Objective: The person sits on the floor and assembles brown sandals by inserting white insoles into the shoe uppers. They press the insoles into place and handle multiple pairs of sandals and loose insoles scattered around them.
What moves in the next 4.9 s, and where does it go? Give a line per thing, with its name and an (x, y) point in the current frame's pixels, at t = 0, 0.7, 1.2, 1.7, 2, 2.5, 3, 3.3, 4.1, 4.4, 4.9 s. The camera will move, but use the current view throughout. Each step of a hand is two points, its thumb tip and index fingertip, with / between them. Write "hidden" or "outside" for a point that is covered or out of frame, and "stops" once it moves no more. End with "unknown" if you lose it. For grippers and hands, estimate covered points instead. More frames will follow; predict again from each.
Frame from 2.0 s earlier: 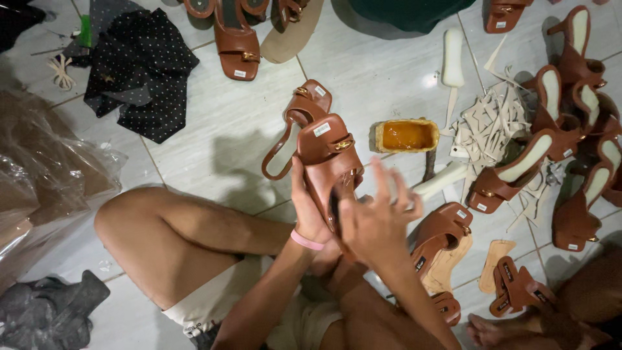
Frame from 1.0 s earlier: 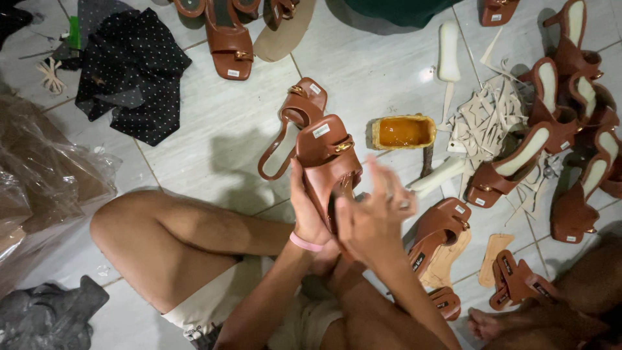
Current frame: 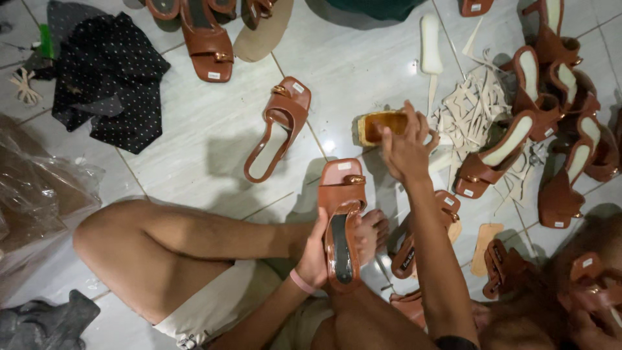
brown sandal with gold buckle: (341, 219) (312, 180) (326, 163) (327, 164) (308, 151) (303, 146) (315, 153) (314, 151) (306, 148) (302, 154) (305, 156)
left hand: (317, 208)/(357, 212) (279, 180)/(333, 175) (279, 176)/(325, 152) (285, 183)/(322, 153) (267, 167)/(321, 144) (258, 169)/(299, 134) (276, 194)/(305, 149) (279, 195)/(304, 150) (261, 181)/(298, 145) (261, 174)/(299, 145) (265, 173)/(301, 148)
right hand: (387, 131)/(381, 127) (431, 159)/(415, 154) (421, 205)/(385, 197) (344, 195)/(334, 176) (335, 243)/(322, 218) (328, 247)/(321, 219) (327, 197)/(324, 172) (324, 198)/(322, 174) (339, 242)/(331, 216) (407, 148)/(396, 133) (410, 147)/(400, 133)

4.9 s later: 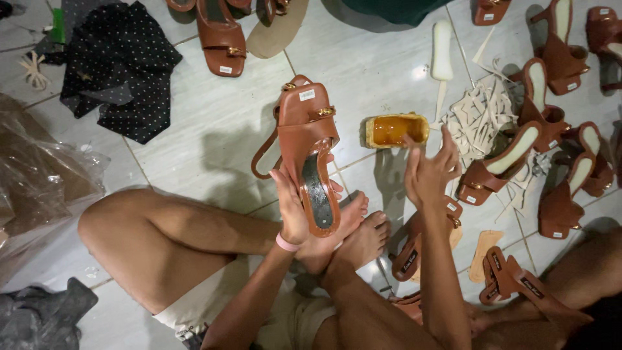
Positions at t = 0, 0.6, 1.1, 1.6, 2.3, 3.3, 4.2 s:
brown sandal with gold buckle: (311, 157) (319, 150) (318, 147) (315, 146) (321, 147) (329, 166) (319, 162)
left hand: (270, 173)/(307, 149) (273, 166)/(318, 141) (271, 164)/(318, 139) (269, 170)/(318, 140) (274, 167)/(324, 143) (288, 184)/(317, 154) (326, 185)/(300, 163)
right hand: (416, 153)/(406, 139) (402, 228)/(373, 208) (340, 250)/(331, 219) (343, 250)/(337, 216) (342, 240)/(335, 216) (332, 204)/(326, 184) (403, 194)/(447, 181)

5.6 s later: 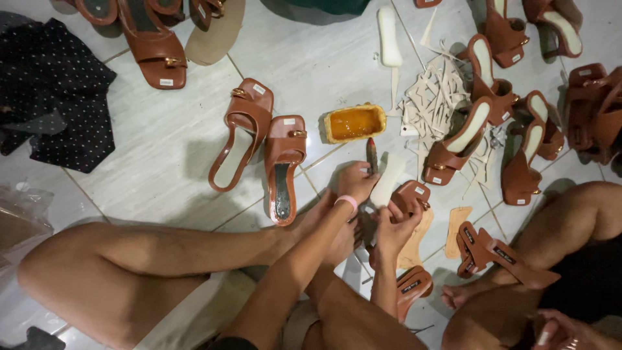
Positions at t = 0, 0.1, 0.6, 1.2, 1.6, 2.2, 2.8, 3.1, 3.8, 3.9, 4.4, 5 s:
white foam insole: (389, 179) (385, 179) (408, 194) (362, 183) (360, 184) (365, 181) (424, 183) (417, 197) (307, 185) (299, 186) (287, 188) (286, 189)
white foam insole: hidden hidden (378, 181) (359, 164) (358, 165) (357, 162) (358, 162) (363, 164) (354, 164) stops
dark knife with red tip: (372, 157) (372, 157) (372, 157) (366, 155) (364, 154) (365, 158) (371, 150) (374, 153) (346, 162) stops
left hand: (382, 171)/(372, 160) (381, 172)/(372, 161) (367, 171)/(358, 153) (363, 191)/(356, 181) (358, 190)/(354, 178) (353, 188)/(349, 175) (361, 182)/(352, 173) (368, 181)/(363, 177) (256, 226)/(244, 208) (266, 219)/(255, 200) (277, 216)/(265, 190) (280, 217)/(268, 191)
right hand: (384, 207)/(413, 199) (385, 207)/(414, 199) (428, 210)/(453, 202) (362, 212)/(386, 202) (363, 211)/(384, 189) (368, 182)/(387, 168) (429, 184)/(446, 175) (425, 199)/(435, 187) (314, 186)/(334, 156) (305, 184)/(323, 153) (293, 187)/(308, 157) (293, 187)/(307, 157)

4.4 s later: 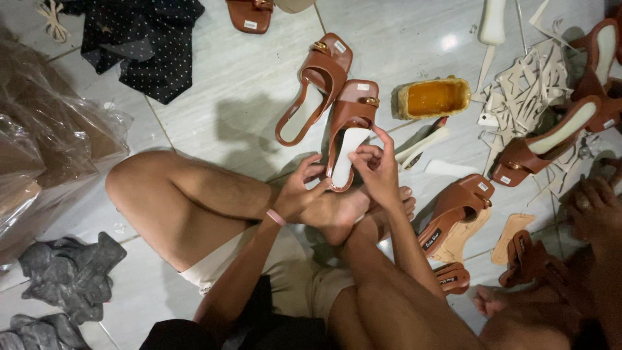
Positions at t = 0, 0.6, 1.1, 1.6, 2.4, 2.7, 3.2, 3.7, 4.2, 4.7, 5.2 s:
left hand: (330, 183)/(321, 155) (333, 184)/(324, 157) (335, 182)/(326, 155) (337, 182)/(335, 152) (334, 176)/(335, 150) (334, 174)/(335, 150) (336, 176)/(336, 151) (336, 172)/(336, 147) (337, 171)/(341, 146) (338, 181)/(341, 147) (338, 187)/(343, 149)
right hand: (352, 157)/(373, 128) (351, 157)/(371, 129) (351, 157)/(371, 129) (348, 154)/(370, 129) (355, 164)/(360, 148) (348, 166)/(353, 147) (347, 167)/(351, 148) (346, 166)/(350, 147) (347, 170)/(368, 135) (342, 181)/(357, 137) (343, 187)/(358, 140)

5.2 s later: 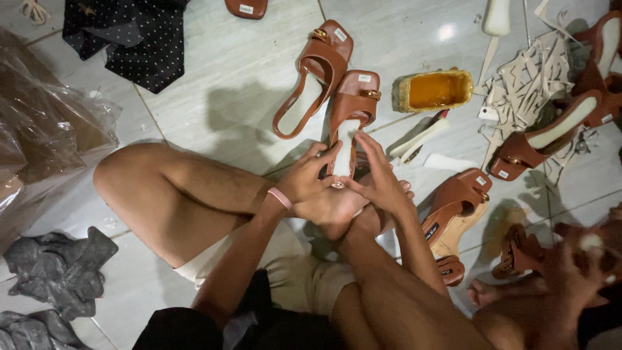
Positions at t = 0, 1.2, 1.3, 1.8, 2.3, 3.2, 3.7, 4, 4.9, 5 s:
brown sandal with gold buckle: (351, 126) (350, 126) (350, 125) (348, 126) (347, 125) (333, 80) (346, 83) (345, 83) (347, 90) (348, 88)
white foam insole: (344, 149) (347, 148) (347, 148) (346, 150) (340, 149) (348, 111) (357, 116) stops
left hand: (335, 182)/(341, 142) (341, 153)/(349, 127) (341, 152)/(349, 124) (341, 153)/(349, 122) (336, 145)/(339, 115) (353, 121)/(342, 106) (359, 126)/(350, 110) (361, 126)/(352, 110) (360, 133)/(350, 115) (364, 133)/(345, 113)
right hand: (341, 182)/(357, 133) (344, 173)/(350, 137) (344, 174)/(351, 137) (343, 177)/(366, 133) (342, 176)/(368, 131) (364, 157)/(388, 127) (369, 153)/(395, 126) stops

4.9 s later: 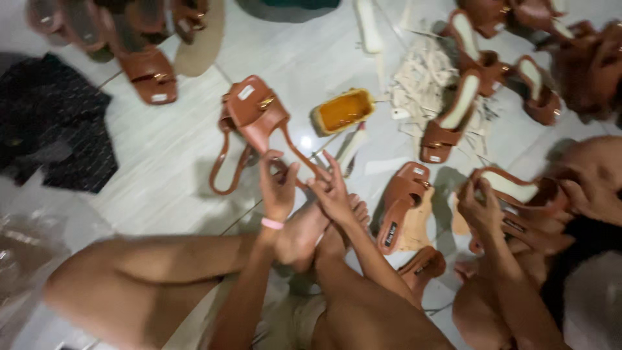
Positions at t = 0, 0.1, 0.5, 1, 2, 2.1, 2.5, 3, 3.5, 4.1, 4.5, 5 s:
brown sandal with gold buckle: (271, 134) (270, 132) (272, 131) (263, 128) (282, 144) (280, 145) (288, 150) (290, 151) (291, 153) (288, 158) stops
white foam insole: (290, 157) (289, 157) (291, 157) (287, 151) (293, 170) (292, 171) (294, 175) (295, 175) (295, 178) stops
left hand: (297, 166)/(281, 154) (298, 165)/(273, 154) (284, 152)/(273, 145) (277, 143)/(266, 140) (283, 146)/(276, 146) (283, 147)/(275, 147) (289, 149)/(282, 149) (285, 148)/(282, 144) (293, 149)/(277, 147) (286, 154)/(280, 148) stops
right hand: (309, 179)/(326, 151) (309, 180)/(327, 150) (309, 185)/(328, 152) (312, 190)/(329, 152) (303, 190)/(317, 157) (301, 191)/(316, 157) (301, 195)/(316, 160) (300, 198)/(316, 162) (298, 199)/(317, 164) (295, 201)/(312, 162) (295, 199)/(310, 164) (299, 195)/(312, 161)

